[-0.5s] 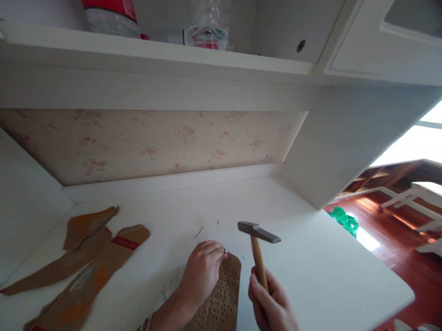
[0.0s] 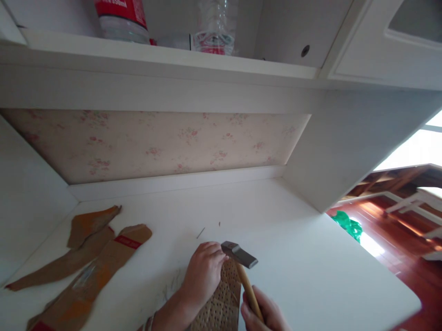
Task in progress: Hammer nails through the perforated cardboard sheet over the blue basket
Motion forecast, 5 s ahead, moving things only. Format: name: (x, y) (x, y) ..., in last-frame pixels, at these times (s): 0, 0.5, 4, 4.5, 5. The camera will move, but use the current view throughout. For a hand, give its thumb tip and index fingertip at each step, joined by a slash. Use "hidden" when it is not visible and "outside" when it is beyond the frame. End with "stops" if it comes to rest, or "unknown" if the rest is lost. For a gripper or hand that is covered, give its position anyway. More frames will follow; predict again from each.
left hand: (226, 255)/(231, 265) (225, 255)/(232, 260) (224, 256)/(232, 258) stops

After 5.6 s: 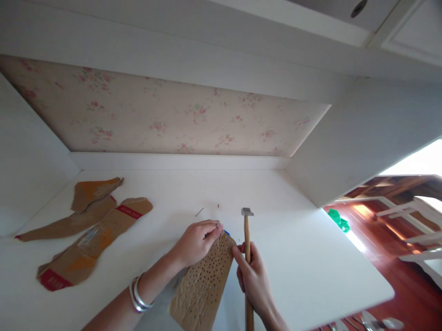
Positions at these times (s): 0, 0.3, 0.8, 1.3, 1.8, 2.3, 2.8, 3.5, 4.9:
hammer with wooden handle: (248, 252) (253, 253) (270, 266) (259, 268) (251, 261) (256, 264) (269, 264) (263, 266) (255, 261)
perforated cardboard sheet: (205, 282) (204, 280) (208, 272) (203, 282) (203, 276) (193, 277) (197, 272) stops
small metal nail: (211, 231) (202, 231) (187, 231) (195, 238) (203, 244) (200, 240) (218, 246) (222, 249) (223, 247)
left hand: (223, 229)/(228, 236) (214, 224)/(221, 226) (194, 236)/(197, 245) (196, 255)/(197, 266) (197, 248)/(200, 251) (194, 241)/(198, 245) (219, 247)/(222, 248) (220, 249)/(224, 252) (223, 246)/(227, 255)
right hand: (235, 245)/(239, 255) (238, 249)/(244, 255) (244, 258)/(254, 272) (241, 260)/(244, 274) (241, 251)/(242, 260) (245, 260)/(239, 269) (258, 268)/(256, 291) (252, 270)/(250, 290) (247, 270)/(247, 285)

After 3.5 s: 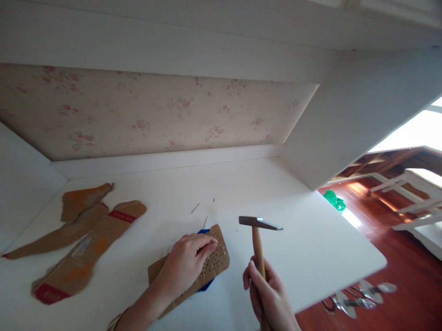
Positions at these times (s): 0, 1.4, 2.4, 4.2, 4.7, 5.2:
hammer with wooden handle: (259, 254) (249, 251) hidden hidden hidden (241, 249)
small metal nail: (217, 243) (218, 240) (219, 244) (218, 243) (218, 243) (208, 231)
left hand: (215, 243)/(219, 246) (218, 240)/(223, 248) (214, 242)/(220, 252) (213, 244)/(219, 253) (216, 244)/(220, 250) (210, 230)/(213, 243)

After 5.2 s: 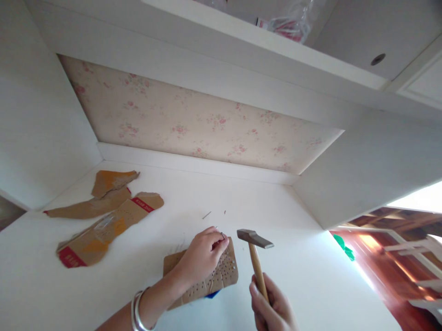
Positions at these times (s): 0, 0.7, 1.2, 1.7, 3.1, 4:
perforated cardboard sheet: (204, 275) (204, 275) (204, 275) (205, 271) (213, 254) (210, 254)
small metal nail: (227, 238) (205, 237) (209, 236) (211, 234) (224, 229) hidden
left hand: (229, 238)/(229, 250) (209, 243)/(210, 236) (210, 240)/(213, 234) (211, 239)/(214, 233) (223, 235)/(227, 232) (225, 235)/(232, 232)
right hand: (251, 281)/(253, 296) (249, 286)/(248, 301) (242, 278)/(244, 294) (242, 265)/(243, 274) (245, 262)/(246, 272) (239, 264)/(240, 274)

